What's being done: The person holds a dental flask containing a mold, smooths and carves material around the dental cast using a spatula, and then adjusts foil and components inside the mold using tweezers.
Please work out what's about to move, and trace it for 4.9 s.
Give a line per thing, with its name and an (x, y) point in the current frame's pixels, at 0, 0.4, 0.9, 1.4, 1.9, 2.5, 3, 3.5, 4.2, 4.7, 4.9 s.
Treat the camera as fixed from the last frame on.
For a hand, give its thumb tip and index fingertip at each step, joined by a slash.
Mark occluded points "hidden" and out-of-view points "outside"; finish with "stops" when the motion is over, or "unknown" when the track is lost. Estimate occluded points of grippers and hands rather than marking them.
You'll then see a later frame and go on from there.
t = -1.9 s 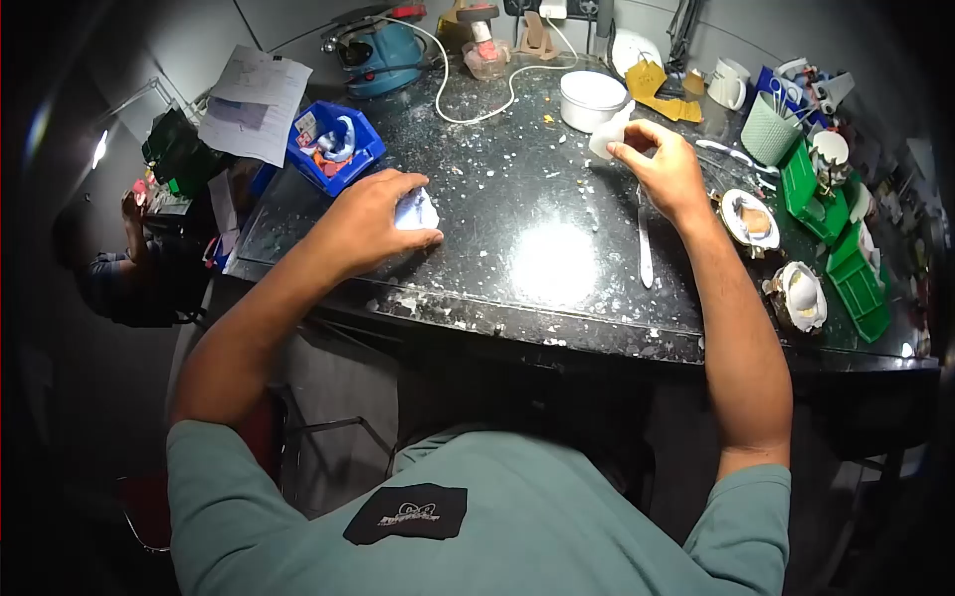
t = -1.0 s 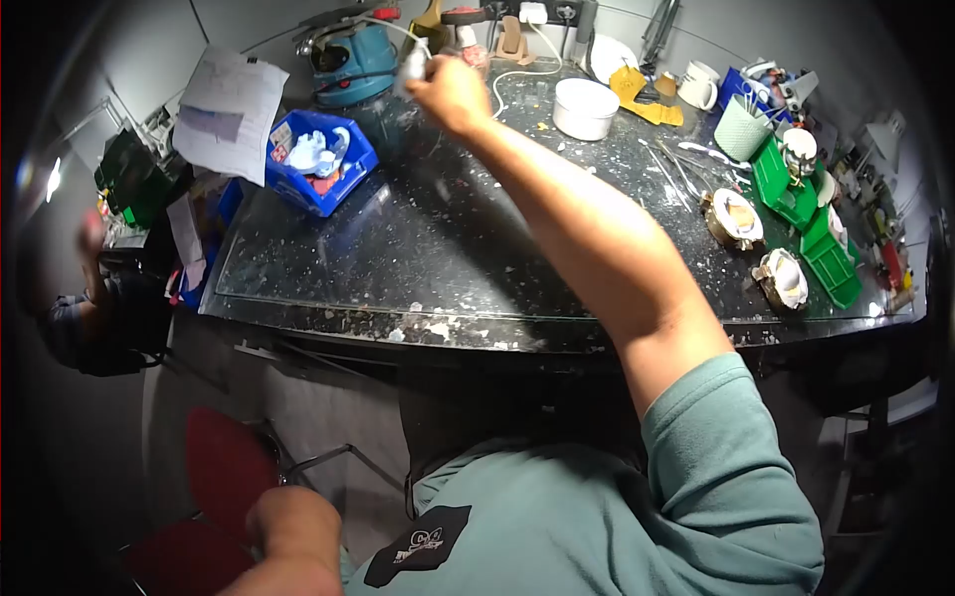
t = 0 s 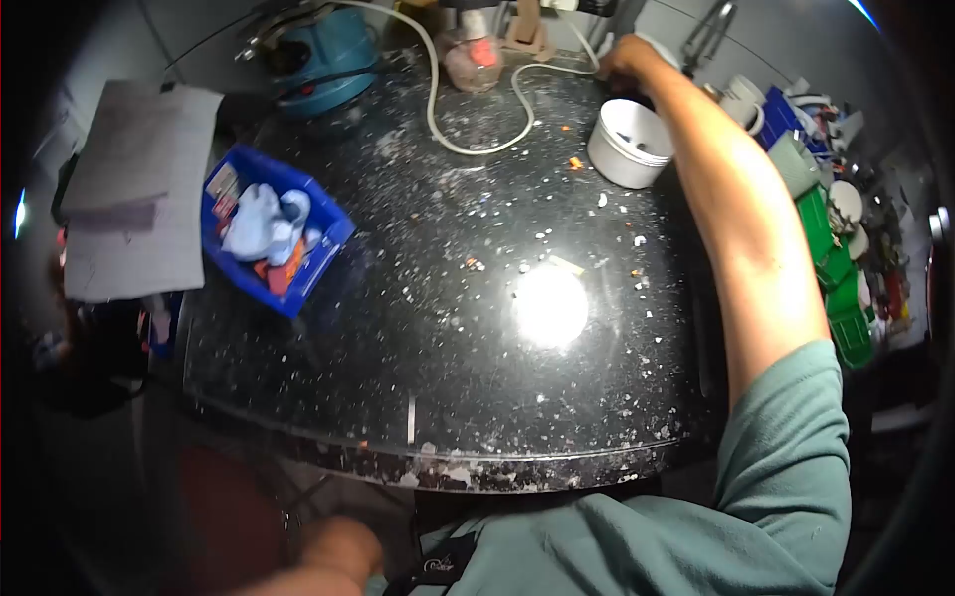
pale blue dental cast: (257, 223) (255, 216) (99, 250) hidden hidden hidden hidden hidden hidden hidden hidden
small white squeeze bottle: (569, 58) (603, 61) stops
blue plastic bin with paper slip: (275, 231) (280, 218) (119, 229) (157, 292) (149, 284) (150, 296) (154, 318) stops
white plastic tub: (631, 143) (631, 143) (631, 143) (631, 143) (631, 143) (631, 143) (638, 142) (214, 179) (169, 330) (188, 340) (199, 320)
flat-handled metal knife: (700, 343) (700, 343) (700, 343) (700, 343) (700, 343) (701, 315) (752, 172) (714, 179) hidden hidden hidden

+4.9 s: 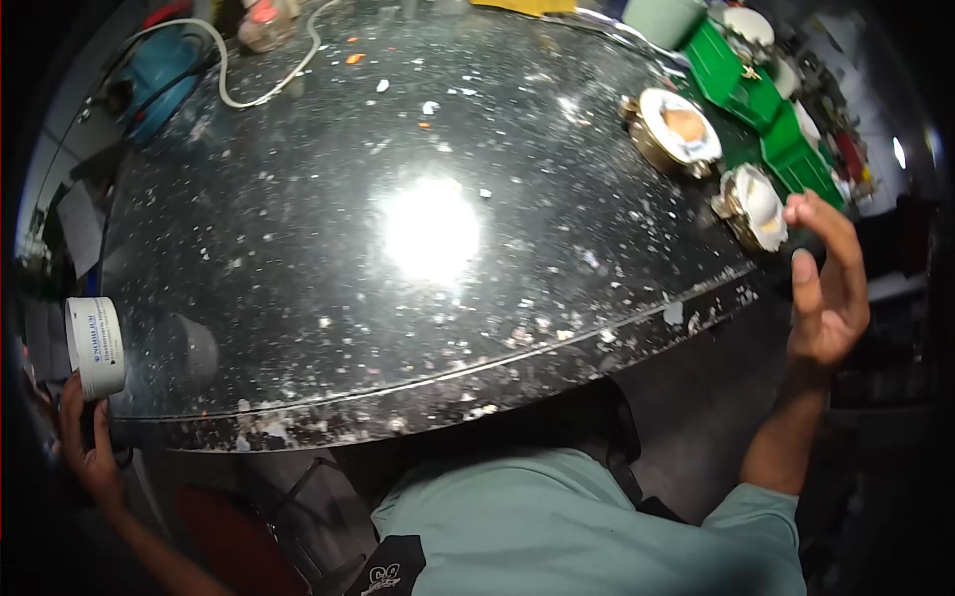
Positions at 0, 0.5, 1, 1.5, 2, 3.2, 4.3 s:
white plastic tub: (94, 346) (100, 344) (124, 310) stops
brass dental flask with cast and gold mesh: (675, 131) (675, 131) (675, 131) (580, 155) (383, 333) (331, 358) (379, 371)
left hand: (91, 408)/(82, 383) (97, 403)/(87, 380) (110, 368)/(102, 343) (237, 404)/(179, 325) (423, 419)/(277, 252) (393, 446)/(207, 279) (431, 442)/(272, 347)
right hand: (798, 258)/(799, 211) (852, 254)/(862, 200) (703, 195)/(727, 92) (587, 219)/(588, 72) (439, 400)/(449, 223) (326, 301)/(317, 257) (427, 349)/(396, 292)

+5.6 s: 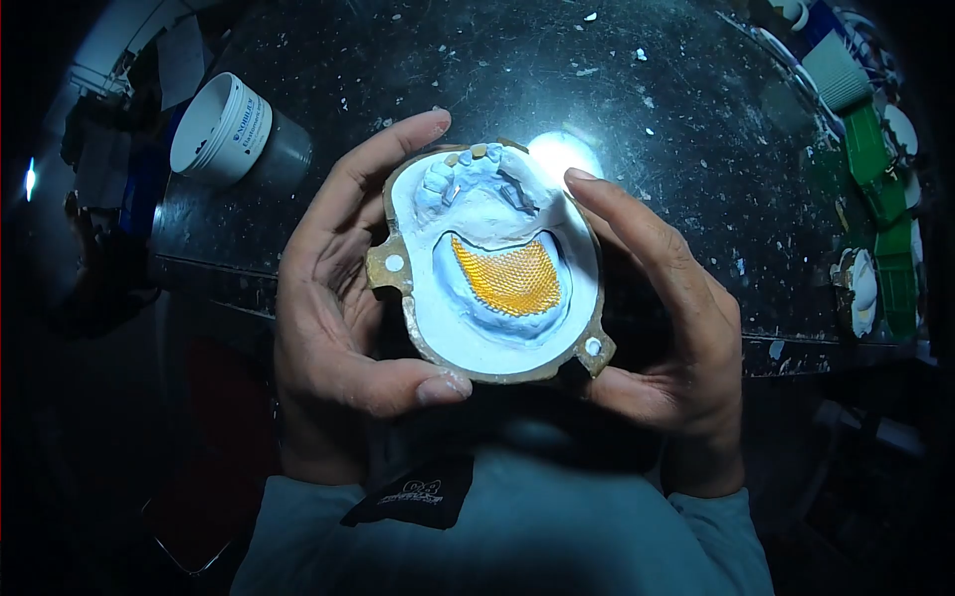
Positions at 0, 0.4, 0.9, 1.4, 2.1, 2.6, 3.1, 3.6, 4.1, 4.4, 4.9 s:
brass dental flask with cast and gold mesh: (494, 262) (513, 253) (528, 261) (529, 262) (536, 268) (532, 269) (534, 271) (534, 271) (536, 277) (536, 276) (577, 208)
left hand: (485, 387)/(409, 128) (519, 384)/(434, 116) (543, 397)/(351, 151) (534, 395)/(373, 170) (514, 382)/(375, 249) (528, 388)/(373, 298) (510, 384)/(359, 283) (533, 389)/(387, 290) (535, 397)/(406, 243) (538, 392)/(384, 212) (538, 293)/(430, 137)
right hand: (549, 371)/(580, 196) (571, 353)/(568, 178) (545, 362)/(584, 151) (550, 366)/(575, 159) (517, 374)/(516, 245) (511, 379)/(516, 241) (510, 383)/(516, 245) (507, 390)/(514, 246) (502, 400)/(520, 252) (508, 389)/(549, 231) (621, 297)/(654, 137)

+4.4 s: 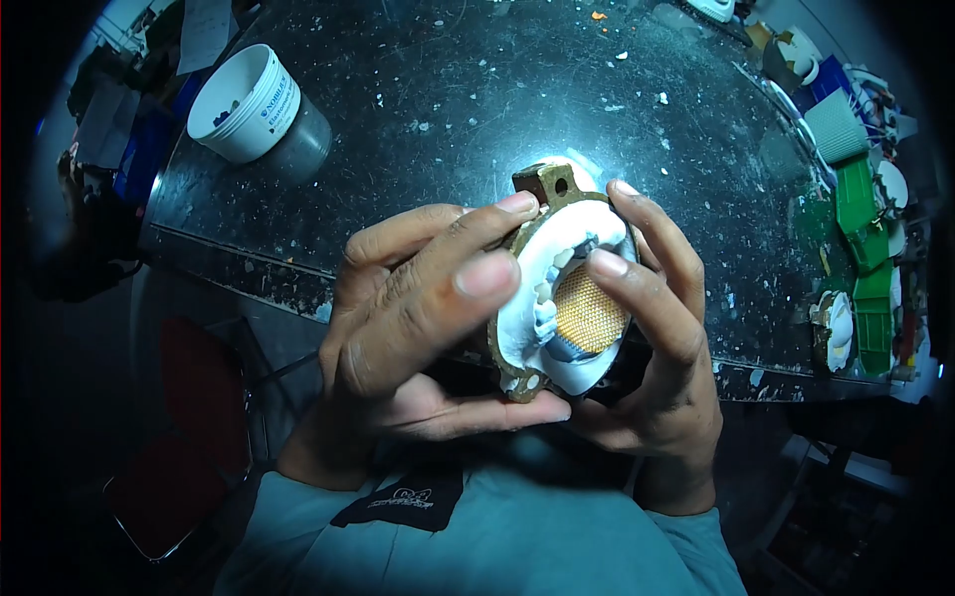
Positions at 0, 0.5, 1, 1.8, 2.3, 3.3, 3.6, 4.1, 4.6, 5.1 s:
small white squeeze bottle: hidden outside outside outside outside (757, 358) (752, 354) (751, 322) (759, 322) (802, 277)
brass dental flask with cast and gold mesh: (566, 292) (601, 234) (605, 222) (605, 222) (605, 222) (592, 233) (597, 267) (571, 249) stops
left hand: (554, 399)/(499, 216) (560, 308)/(492, 151) (496, 272)/(464, 288) (368, 203)/(338, 174) (435, 268)/(427, 186) (529, 318)/(610, 229) (570, 352)/(609, 176) (540, 337)/(608, 261) (499, 348)/(587, 261) (513, 343)/(595, 277)
right hand: (529, 394)/(603, 253) (633, 317)/(687, 184) (697, 282)/(708, 273) outside outside (736, 371)/(769, 330) (734, 368)/(768, 322) (747, 335)/(755, 300) (760, 336)/(764, 300) (797, 293)/(808, 240)

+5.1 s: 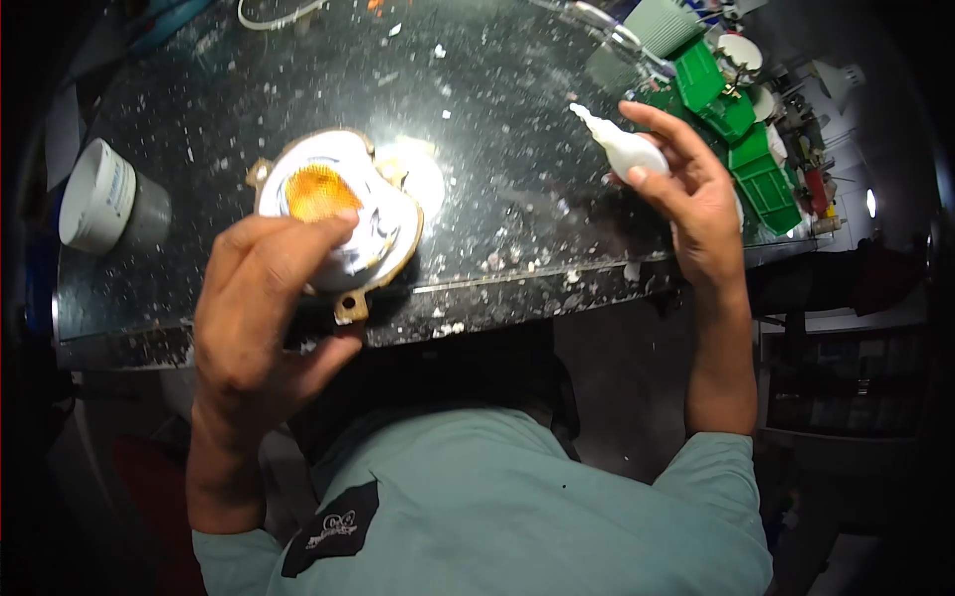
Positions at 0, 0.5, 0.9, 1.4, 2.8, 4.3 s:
small white squeeze bottle: (628, 152) (528, 17) (538, 22) stops
brass dental flask with cast and gold mesh: (339, 212) (340, 209) (335, 202) (330, 186) (319, 200) (270, 213)
double-ended metal spatula: hidden hidden (582, 8) (582, 15) (690, 310) (625, 233)
left hand: (337, 324)/(349, 227) (339, 329)/(352, 221) (343, 330)/(348, 214) (347, 300)/(321, 173) (347, 315)/(326, 207) (322, 342)/(234, 213)
right hand: (630, 169)/(624, 116) (512, 38)/(524, 19) (600, 25)/outside (569, 9)/(566, 2) (711, 270)/(663, 350) (628, 238)/(621, 212)

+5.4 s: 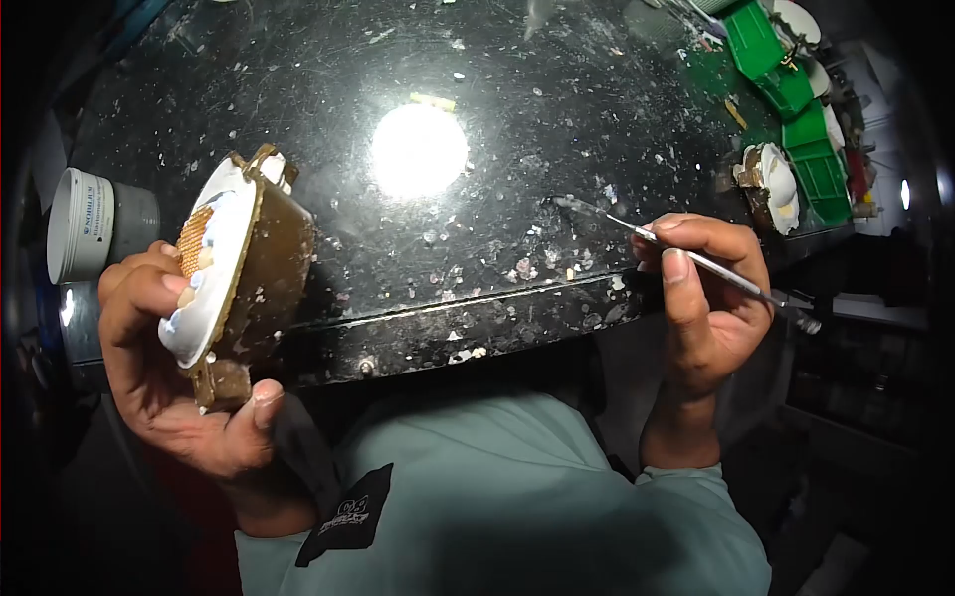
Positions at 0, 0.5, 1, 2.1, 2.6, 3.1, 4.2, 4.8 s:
brass dental flask with cast and gold mesh: (236, 268) (231, 269) (230, 269) (190, 292) (188, 292) (187, 295) (225, 268) (221, 274)
double-ended metal spatula: (686, 256) (631, 300) (646, 315) (133, 206) (127, 229) (133, 214) (668, 288) (638, 302)
left hand: (281, 397)/(171, 279) (271, 387)/(163, 268) (283, 383)/(171, 264) (285, 391)/(170, 279) (282, 394)/(169, 279) (278, 397)/(168, 282) (253, 371)/(150, 256) (253, 376)/(148, 257)
right hand: (666, 256)/(671, 231) (602, 301)/(624, 285) (619, 329)/(632, 302) unknown

